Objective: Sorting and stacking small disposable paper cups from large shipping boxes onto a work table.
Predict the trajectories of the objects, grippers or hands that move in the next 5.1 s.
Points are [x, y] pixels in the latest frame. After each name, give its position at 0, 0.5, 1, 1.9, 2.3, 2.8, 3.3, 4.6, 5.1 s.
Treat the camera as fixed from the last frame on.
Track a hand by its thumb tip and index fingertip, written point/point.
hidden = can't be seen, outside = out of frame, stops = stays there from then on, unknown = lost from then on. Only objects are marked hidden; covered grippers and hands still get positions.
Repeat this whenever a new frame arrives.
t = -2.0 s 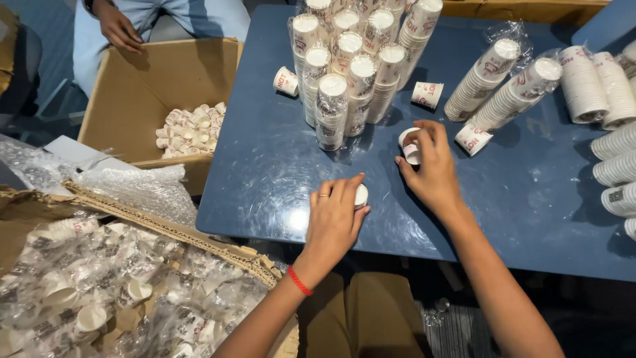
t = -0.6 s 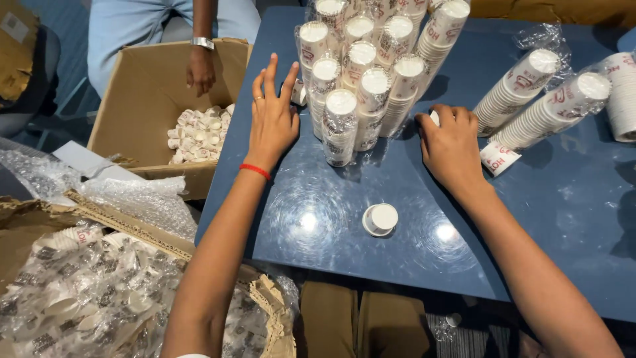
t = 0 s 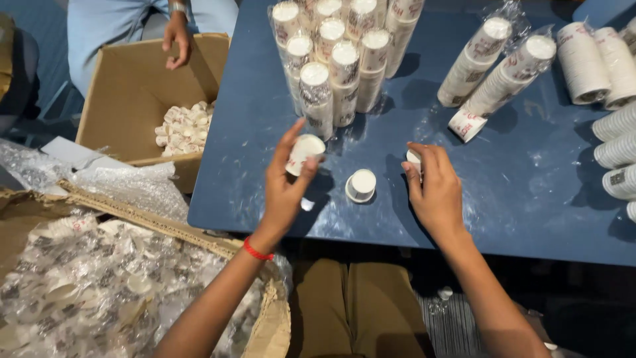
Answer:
stack of nested white paper cups: [360, 187] [373, 184] [379, 193] [377, 186] [375, 190] [373, 193] [389, 176] stops
small white paper cup: [305, 155] [375, 179] hidden hidden hidden hidden hidden hidden hidden
small white paper cup: [414, 160] [411, 161] [383, 186] hidden hidden hidden hidden hidden hidden
small white paper cup: [467, 124] [467, 124] [467, 124] [379, 182] [377, 188] [376, 188] hidden hidden hidden
heap of clear plastic wrappers: [114, 288] [114, 288] [114, 288] [114, 288] [114, 288] [114, 288] [114, 288] outside [124, 329]
left hand: [316, 159]/[304, 128] [388, 196]/[375, 159] [400, 210]/[374, 156] [386, 200]/[382, 176] [397, 207]/[375, 156] [383, 214]/[359, 156] [166, 330]/[150, 303] outside/[77, 332] outside
right hand: [402, 165]/[409, 147] [403, 165]/[415, 143] [415, 175]/[396, 151] [370, 195]/[387, 183] [363, 196]/[378, 189] [372, 197]/[395, 176] [284, 247]/[288, 233] [159, 337]/[133, 341] [198, 333]/[180, 322]

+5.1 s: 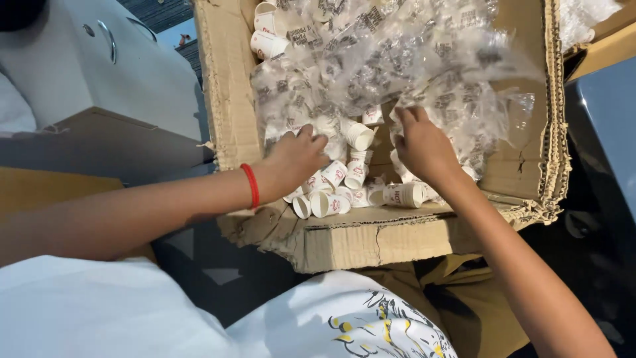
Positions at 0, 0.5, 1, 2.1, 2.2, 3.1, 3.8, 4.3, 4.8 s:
small white paper cup: hidden hidden hidden [538, 133] outside outside outside outside outside
small white paper cup: hidden hidden hidden [544, 154] outside outside outside outside outside
small white paper cup: hidden hidden hidden [541, 187] outside outside outside stops
short stack of white paper cups: hidden hidden [367, 164] [581, 154] outside outside outside outside outside
left hand: [302, 166]/[318, 157] [332, 183]/[333, 173] [320, 187]/[330, 141] [485, 180]/[496, 126] [566, 210]/[590, 143] outside outside outside outside
right hand: [397, 141]/[396, 117] [370, 141]/[362, 127] [362, 153]/[365, 168] [546, 163]/[546, 124] outside outside outside outside outside

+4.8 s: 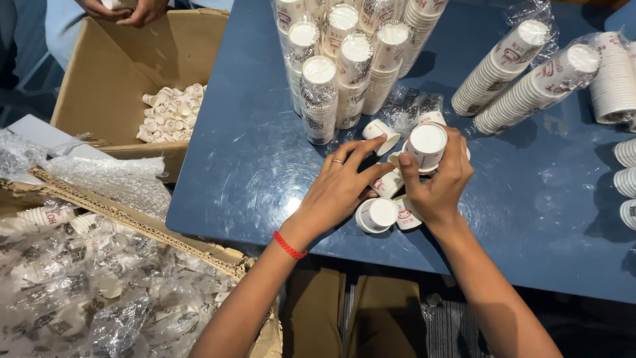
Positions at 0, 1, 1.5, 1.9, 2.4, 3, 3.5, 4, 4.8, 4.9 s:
stack of nested white paper cups: [377, 215] [383, 215] [373, 210] [358, 207] [358, 207] [358, 207] [379, 202] [372, 209] [359, 207] [360, 207]
small white paper cup: [381, 136] [381, 136] [381, 136] [381, 136] [325, 174] [320, 173] [348, 198] [370, 214] hidden hidden
small white paper cup: [387, 183] [440, 144] [378, 206] [364, 202] [364, 202] [364, 202] [385, 198] hidden hidden hidden
small white paper cup: [407, 213] [407, 213] [397, 225] [391, 232] [393, 237] [403, 231] [402, 216] [402, 220] [371, 212] [372, 212]
short stack of white paper cups: [424, 147] [442, 162] stops
left hand: [376, 195]/[394, 164] [398, 224]/[387, 193] [384, 227]/[374, 183] [326, 189]/[320, 161] [340, 172]/[326, 154] [329, 163]/[325, 144] [364, 212]/[350, 172] [393, 226]/[373, 200] [374, 224]/[346, 172] [377, 225]/[363, 180]
right hand: [400, 151]/[428, 130] [419, 151]/[472, 111] [371, 224]/[389, 206] [375, 227]/[380, 205] [390, 225]/[394, 199] [397, 222]/[415, 201] [391, 209]/[419, 189] [393, 215]/[416, 191] [355, 222]/[360, 188] [356, 222]/[359, 189]

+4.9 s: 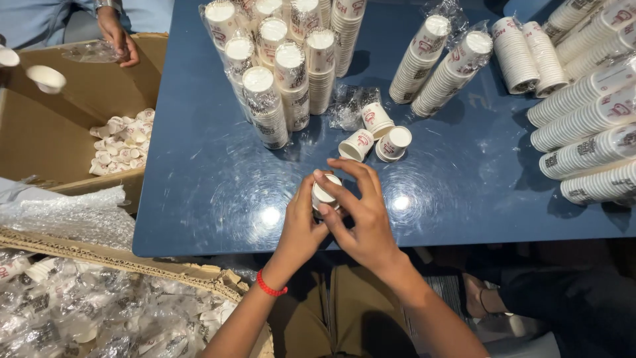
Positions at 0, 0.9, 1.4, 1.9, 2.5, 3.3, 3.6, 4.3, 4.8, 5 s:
stack of nested white paper cups: [326, 196] [331, 196] [332, 197] [329, 198] [330, 199] [328, 199] [331, 196] [334, 196] [325, 181] [325, 181]
small white paper cup: [356, 145] [356, 145] [343, 157] [367, 162] [333, 192] [329, 193] hidden hidden hidden hidden
small white paper cup: [377, 119] [377, 119] [377, 119] [377, 119] [377, 119] [362, 160] [344, 183] [339, 187] hidden hidden
short stack of white paper cups: [394, 143] [331, 191] [332, 191] [331, 192] hidden hidden hidden hidden hidden hidden
left hand: [343, 209]/[324, 170] [345, 212]/[330, 178] [350, 209]/[331, 178] [349, 213]/[331, 180] [349, 216]/[334, 183] [349, 212]/[334, 180] [347, 213]/[336, 179] [351, 216]/[333, 181] [279, 276]/[270, 243] outside
right hand: [320, 207]/[318, 175] [320, 212]/[316, 180] [356, 176]/[334, 146] [368, 174]/[375, 141] [354, 168]/[354, 117] [357, 187]/[396, 114] [326, 205]/[343, 172] [354, 205]/[379, 154] [363, 229]/[380, 217] [281, 291]/[283, 288]

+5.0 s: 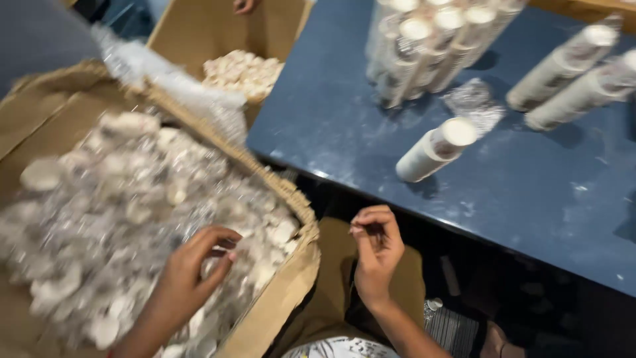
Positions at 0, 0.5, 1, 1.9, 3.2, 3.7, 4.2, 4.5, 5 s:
heap of clear plastic wrappers: [144, 224] [132, 228] [134, 221] [197, 245] [219, 241] [228, 238] [245, 226] [239, 228] [219, 250]
left hand: [234, 255]/[236, 239] [149, 267]/[113, 218] [222, 255]/[225, 223] [202, 264]/[198, 252] [106, 222]/[59, 211] [169, 242]/[140, 203] [181, 220]/[158, 214] [163, 211]/[187, 221] outside/[37, 168]
right hand: [356, 226]/[361, 223] [221, 239]/[194, 207] [148, 195]/[121, 166] [152, 224]/[136, 208] [143, 207]/[134, 194] [175, 214]/[174, 185] [228, 201]/[205, 200] [210, 204]/[179, 191] [100, 201]/[98, 165]

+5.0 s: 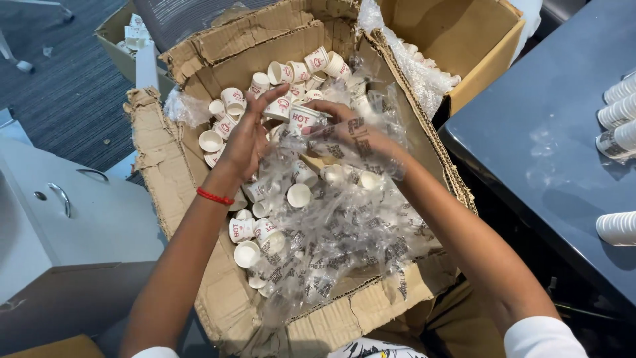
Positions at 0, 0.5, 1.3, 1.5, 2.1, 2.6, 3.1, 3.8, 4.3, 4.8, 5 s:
stack of nested white paper cups: [618, 229] [618, 229] [618, 229] [618, 229] [618, 229] [618, 229] [618, 229] [618, 229] [567, 148] [571, 144] [549, 142]
heap of clear plastic wrappers: [343, 219] [331, 174] stops
small white paper cup: [277, 107] [278, 102] outside outside [607, 199] outside stops
small white paper cup: [302, 120] [299, 122] outside outside [629, 293] [601, 274] [574, 256] hidden hidden hidden hidden
small white paper cup: hidden hidden hidden outside outside [627, 291] outside outside outside outside outside
left hand: [246, 94]/[289, 87] [304, 148]/[292, 83] outside outside [561, 212]/[596, 178] [610, 310]/[628, 259] [576, 273]/[581, 245] [577, 197]/[616, 146] [574, 190]/[601, 174] [604, 177]/[626, 146] [584, 142]/[578, 98]
right hand: [307, 133]/[307, 104] [299, 155]/[310, 140] outside [632, 293]/outside [613, 295]/outside [595, 292]/[623, 278] outside outside outside [619, 214]/outside [619, 214]/outside

